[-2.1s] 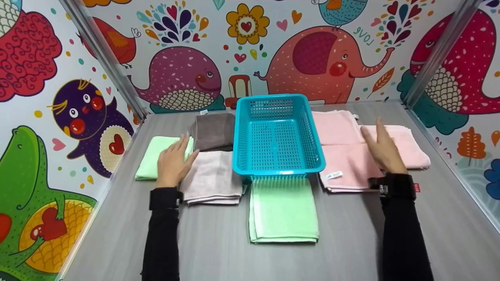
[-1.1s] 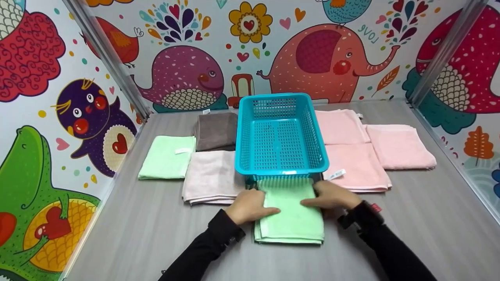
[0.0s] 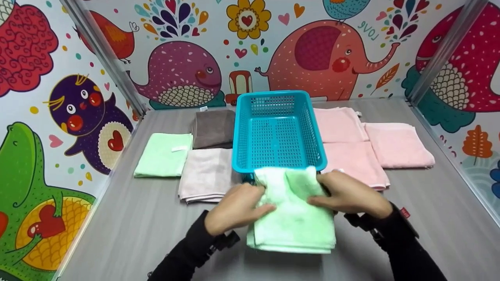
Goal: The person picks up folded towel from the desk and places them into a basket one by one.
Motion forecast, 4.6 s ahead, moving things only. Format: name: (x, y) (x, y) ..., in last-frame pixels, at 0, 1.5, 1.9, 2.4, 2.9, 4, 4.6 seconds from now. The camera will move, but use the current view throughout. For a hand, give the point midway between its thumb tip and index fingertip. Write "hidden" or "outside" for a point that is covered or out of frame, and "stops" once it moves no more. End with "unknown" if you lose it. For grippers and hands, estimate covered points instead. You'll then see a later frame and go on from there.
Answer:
light green folded towel: (291, 210) (275, 99) (271, 118) (272, 127) (272, 128) stops
left hand: (268, 208) (253, 104) (259, 128) (257, 142) (260, 145) (220, 131) (191, 171)
right hand: (312, 202) (296, 94) (288, 121) (294, 133) (293, 136) (315, 119) (315, 131)

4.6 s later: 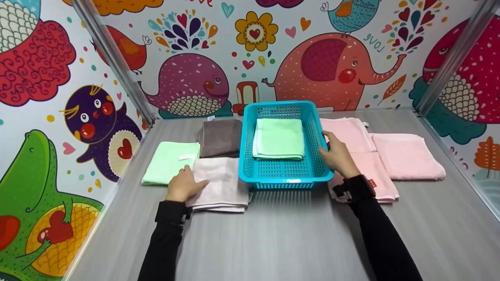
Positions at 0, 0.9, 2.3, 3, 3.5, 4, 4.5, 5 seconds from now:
pale pinkish-white folded towel: (219, 183) (224, 182) (235, 141) (279, 137) (281, 136) (282, 117) (282, 107) (280, 130)
left hand: (198, 179) (209, 177) (222, 127) (257, 127) (255, 134) (259, 118) (263, 111) (265, 135)
right hand: (322, 142) (322, 142) (314, 136) (306, 128) (309, 126) (300, 118) (302, 109) (298, 135)

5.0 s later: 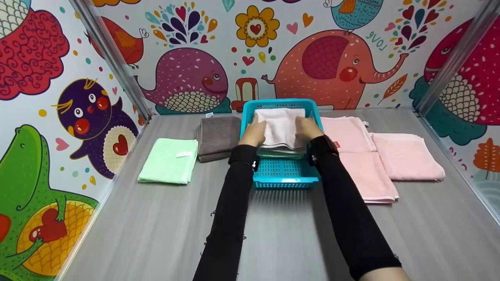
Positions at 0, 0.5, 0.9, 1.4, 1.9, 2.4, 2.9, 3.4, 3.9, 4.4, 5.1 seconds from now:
dark grey-brown folded towel: (218, 137) (218, 137) (218, 137) (218, 137) (218, 137) (218, 137) (218, 137) (222, 133) (222, 134) (223, 151) (227, 186)
left hand: (264, 133) (264, 150) (265, 151) (272, 137) (244, 146) (247, 154) (224, 143) (227, 148) (226, 148) (225, 169) (233, 208)
right hand: (298, 134) (298, 144) (299, 144) (289, 126) (310, 125) (319, 138) stops

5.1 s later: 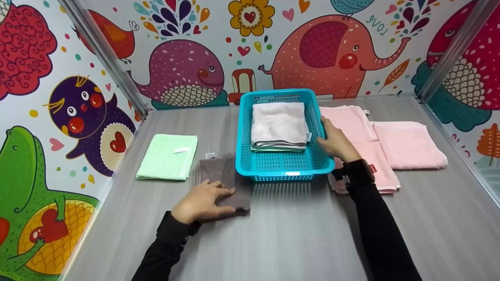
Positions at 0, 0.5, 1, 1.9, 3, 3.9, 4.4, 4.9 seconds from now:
dark grey-brown folded towel: (223, 185) (221, 188) (227, 187) (209, 142) (278, 133) (281, 96) (280, 109) (279, 118)
left hand: (233, 202) (206, 185) (214, 189) (199, 139) (268, 127) (263, 107) (266, 115) (266, 129)
right hand: (320, 130) (320, 129) (320, 129) (320, 129) (298, 120) (294, 98) (293, 106) (293, 121)

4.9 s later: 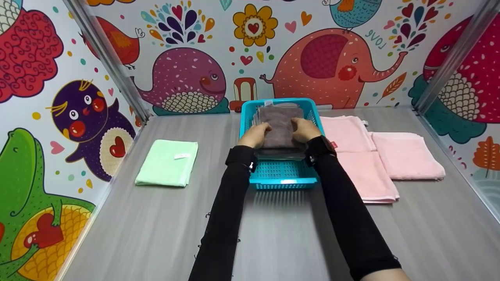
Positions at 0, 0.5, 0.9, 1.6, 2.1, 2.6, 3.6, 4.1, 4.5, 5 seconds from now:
light green folded towel with tag: (167, 162) (167, 162) (167, 162) (167, 162) (167, 162) (167, 162) hidden (203, 166) (217, 168) (217, 169)
left hand: (267, 137) (272, 136) (272, 137) (274, 139) (255, 145) (245, 146) unknown
right hand: (294, 129) (291, 131) (292, 132) (296, 130) (312, 120) (320, 132) stops

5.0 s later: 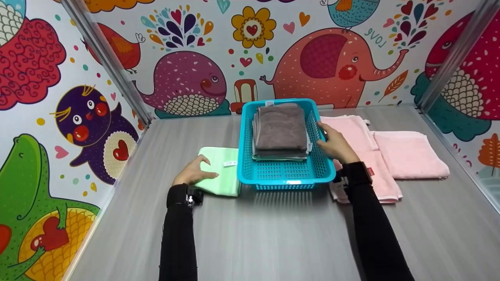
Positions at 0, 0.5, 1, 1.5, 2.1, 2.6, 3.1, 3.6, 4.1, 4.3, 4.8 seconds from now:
light green folded towel with tag: (216, 171) (215, 167) (209, 143) (226, 135) (269, 129) (280, 125) (281, 126) (278, 112) (280, 123) (280, 124) (279, 127)
left hand: (213, 174) (212, 160) (199, 136) (219, 129) (263, 126) (269, 125) (263, 121) (263, 121) (265, 132) (263, 134) (263, 137)
right hand: (318, 134) (318, 134) (319, 133) (316, 126) (276, 129) (301, 115) (296, 120) (293, 110) (295, 124) (293, 125) (292, 129)

